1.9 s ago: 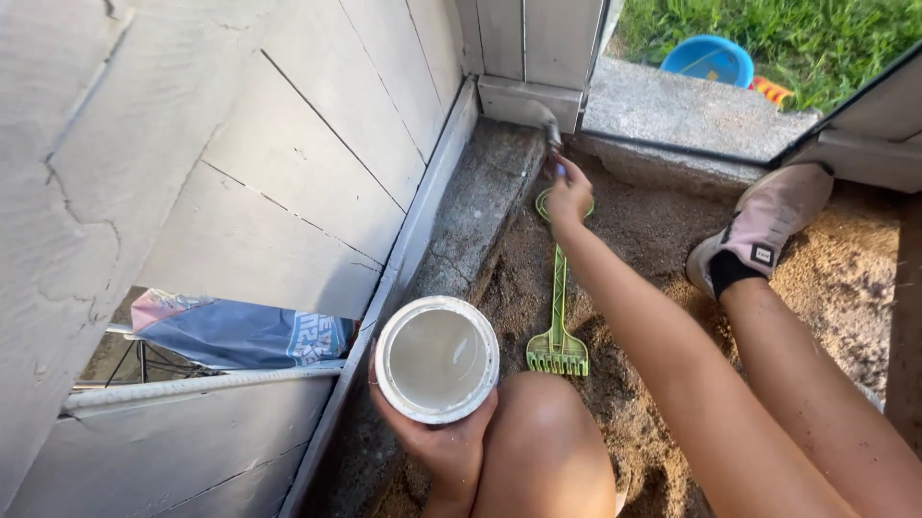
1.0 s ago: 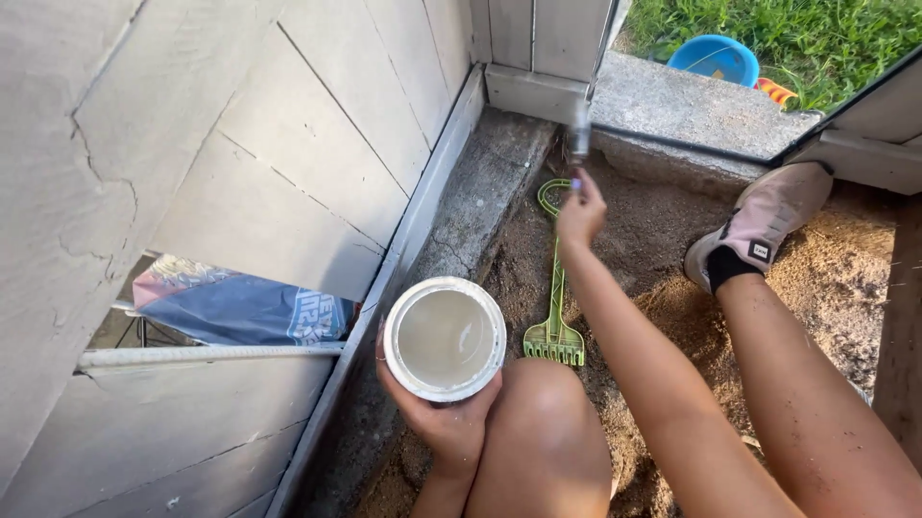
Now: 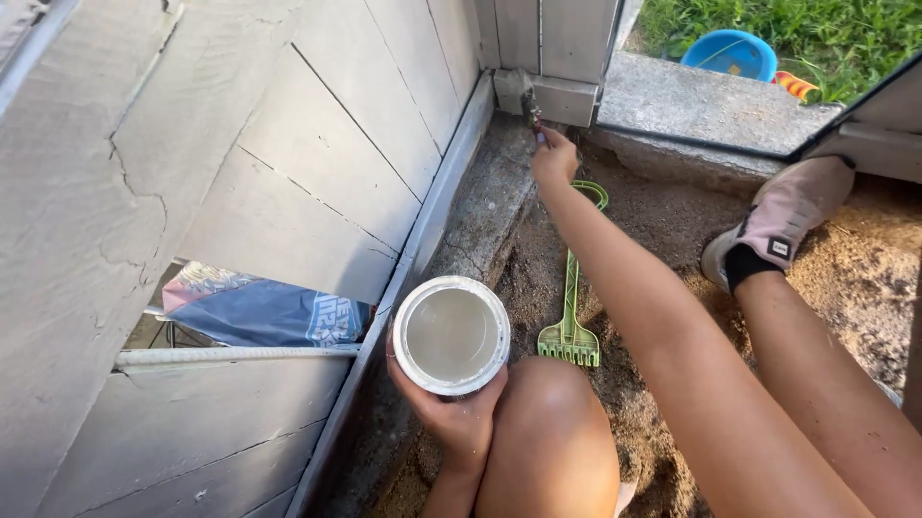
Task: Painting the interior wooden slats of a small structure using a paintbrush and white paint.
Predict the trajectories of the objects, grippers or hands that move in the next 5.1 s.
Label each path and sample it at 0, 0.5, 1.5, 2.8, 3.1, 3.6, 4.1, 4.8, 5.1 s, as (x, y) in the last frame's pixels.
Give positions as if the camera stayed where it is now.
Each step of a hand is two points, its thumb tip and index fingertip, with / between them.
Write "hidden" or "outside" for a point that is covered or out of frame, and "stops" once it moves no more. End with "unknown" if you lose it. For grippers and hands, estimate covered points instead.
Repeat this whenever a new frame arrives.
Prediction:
white paint can: (451, 335) (463, 345) (420, 442) (769, 44) (648, 28) (576, 51) (565, 39) (428, 345) (430, 341)
paintbrush with red handle: (532, 112) (571, 153) (788, 157) outside (838, 2) outside outside (668, 120) (543, 172)
left hand: (505, 368)/(399, 330) (518, 378)/(407, 339) (486, 487)/(359, 435) (800, 139)/(702, 39) (686, 99)/(600, 3) (620, 102)/(523, 36) (628, 94)/(515, 19) (485, 363)/(375, 359) (484, 361)/(382, 356)
right hand: (544, 141)/(540, 128) (579, 186)/(580, 168) (813, 232)/(800, 215) (820, 50)/(784, 84) (814, 36)/(842, 47) outside outside (655, 157)/(644, 161) (560, 208)/(559, 193)

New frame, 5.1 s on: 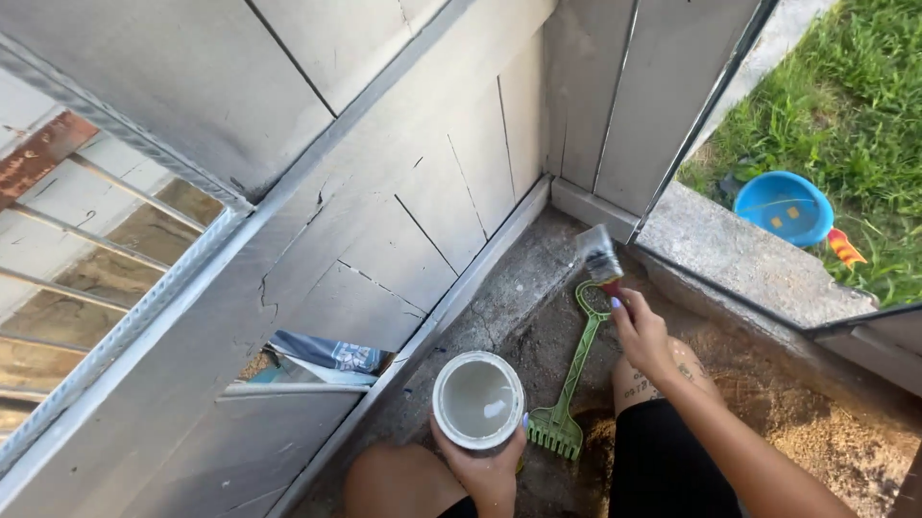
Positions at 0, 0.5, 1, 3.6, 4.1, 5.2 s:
white paint can: (478, 401) (470, 401) (492, 337) (514, 387) (498, 390) (473, 399)
paintbrush with red handle: (606, 270) (577, 262) (588, 249) (565, 325) (546, 332) (557, 215)
left hand: (521, 432)/(436, 404) (510, 425)/(430, 410) (533, 357)/(454, 344) outside (538, 436)/(455, 372) (515, 428)/(437, 386)
right hand: (616, 307)/(617, 292) (595, 297)/(592, 274) (607, 281)/(600, 263) (538, 424)/(543, 344) (522, 435)/(525, 347) (555, 247)/(563, 228)

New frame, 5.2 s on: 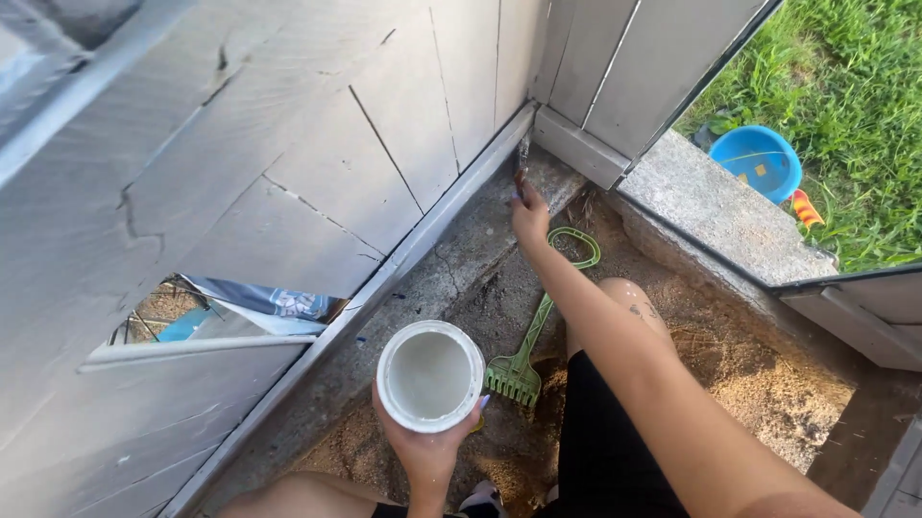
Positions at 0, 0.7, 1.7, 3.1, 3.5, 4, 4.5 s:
white paint can: (429, 377) (429, 372) (413, 397) (386, 415) (370, 437) (346, 458) (313, 465)
paintbrush with red handle: (520, 167) (526, 155) (503, 224) (452, 297) (480, 230) (530, 178) (386, 360)
left hand: (478, 407)/(387, 365) (475, 399)/(388, 363) (458, 419)/(371, 391) (432, 438)/(357, 418) (418, 460)/(341, 440) (396, 475)/(310, 466) (367, 481)/(282, 473)
right hand: (517, 203)/(526, 182) (528, 193)/(534, 170) (524, 239)/(515, 214) (486, 295)/(466, 280) (490, 269)/(489, 245) (544, 212)/(532, 192) (440, 355)/(420, 333)

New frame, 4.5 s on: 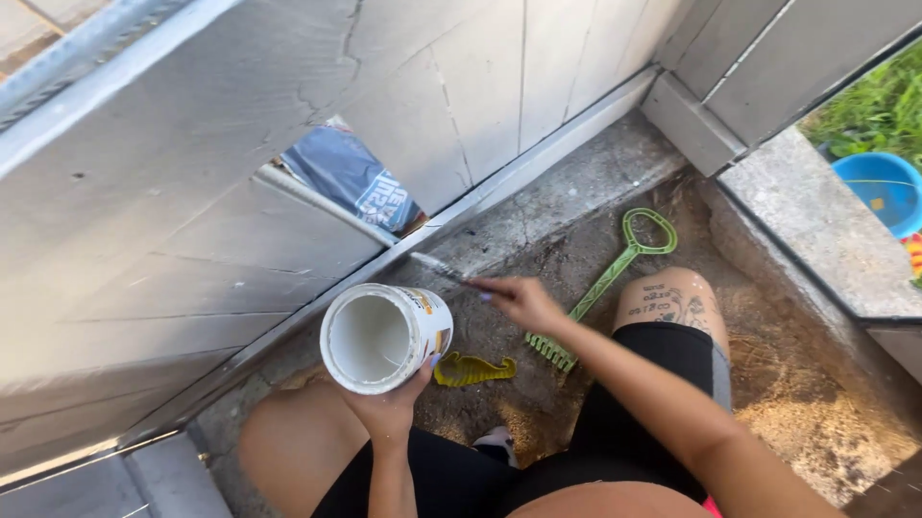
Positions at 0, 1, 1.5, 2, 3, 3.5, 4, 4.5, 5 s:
white paint can: (383, 337) (349, 377) (348, 379) (349, 379) (345, 387) (344, 389) (343, 390) (338, 392) (337, 401)
paintbrush with red handle: (452, 273) (568, 202) (567, 199) (492, 238) (518, 220) (537, 208) (505, 236) (662, 121) (418, 316)
left hand: (426, 364)/(357, 335) (393, 395)/(328, 375) (393, 399)/(322, 385) (392, 397)/(321, 384) (386, 401)/(317, 388) (386, 404)/(318, 391) (387, 404)/(318, 389) (385, 409)/(317, 392) (382, 411)/(317, 400)
right hand: (504, 281)/(489, 257) (554, 239)/(556, 219) (536, 250)/(533, 235) (494, 281)/(493, 259) (521, 256)/(521, 244) (541, 246)/(540, 225) (527, 266)/(524, 254) (647, 164)/(648, 144) (461, 312)/(450, 294)

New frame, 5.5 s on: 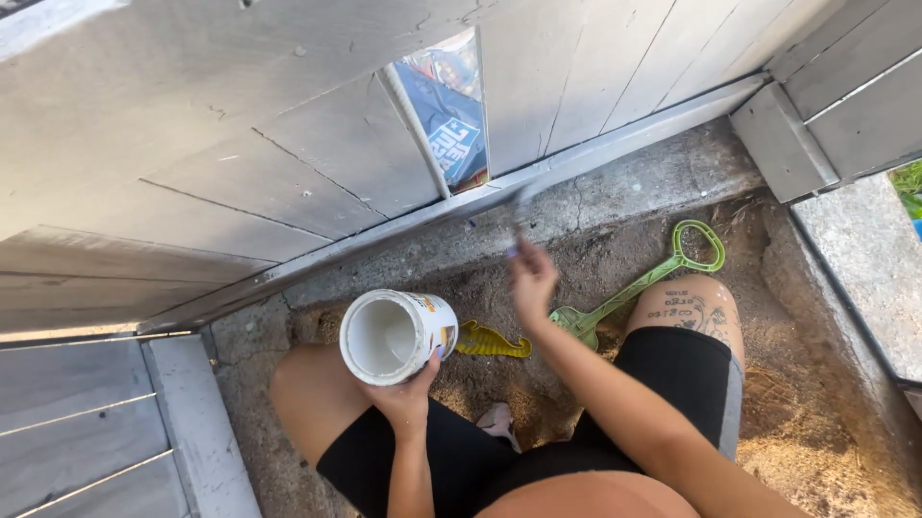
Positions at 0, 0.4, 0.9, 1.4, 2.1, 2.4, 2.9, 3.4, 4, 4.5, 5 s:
white paint can: (395, 335) (381, 356) (379, 368) (373, 382) (379, 381) (379, 386) (378, 386) (412, 361) (421, 344) (466, 315) (465, 310)
paintbrush with red handle: (520, 223) (569, 214) (504, 233) (500, 230) (442, 261) (495, 238) (643, 171) (503, 222) (758, 219) (745, 156) outside
left hand: (433, 357)/(369, 340) (423, 376)/(360, 359) (421, 390)/(354, 371) (416, 403)/(351, 383) (421, 406)/(356, 383) (422, 408)/(354, 386) (436, 410)/(365, 377) (454, 395)/(385, 358) (460, 370)/(394, 336) (501, 344)/(434, 305) (499, 344)/(433, 302)
right hand: (520, 263)/(525, 247) (544, 254)/(551, 241) (504, 267)/(507, 257) (499, 268)/(504, 254) (465, 292)/(460, 275) (487, 275)/(489, 258) (653, 206)/(655, 187) (509, 263)/(510, 241) (718, 253)/(734, 231) (745, 225)/(771, 180) (813, 88)/(837, 29)

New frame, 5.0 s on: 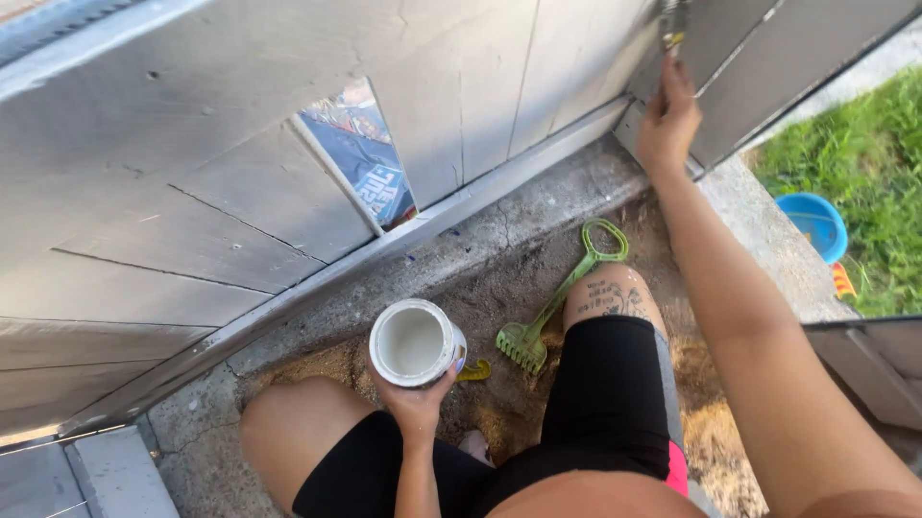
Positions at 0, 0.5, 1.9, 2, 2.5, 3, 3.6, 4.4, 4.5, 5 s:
white paint can: (415, 342) (417, 355) (423, 330) (424, 330) (415, 353) (398, 376) (366, 384) (315, 422) (323, 426) (370, 442)
paintbrush with red handle: (671, 32) (677, 54) (450, 334) (449, 332) (437, 348) (413, 369) (444, 369) (489, 254) (453, 276) (452, 272)
left hand: (454, 370)/(382, 341) (454, 378)/(384, 349) (461, 344)/(407, 320) (461, 346)/(407, 324) (456, 362)/(391, 350) (444, 383)/(358, 381) (413, 386)/(317, 403) (371, 408)/(278, 456) (377, 411)/(286, 456) (419, 432)/(327, 461)
right hand: (664, 106)/(667, 60) (711, 106)/(690, 73) (483, 333)/(477, 324) (480, 335)/(477, 326) (487, 334)/(473, 327) (458, 367)/(441, 357) (475, 388)/(469, 371) (484, 288)/(483, 271) (454, 311)/(456, 292) (470, 292)/(464, 275)

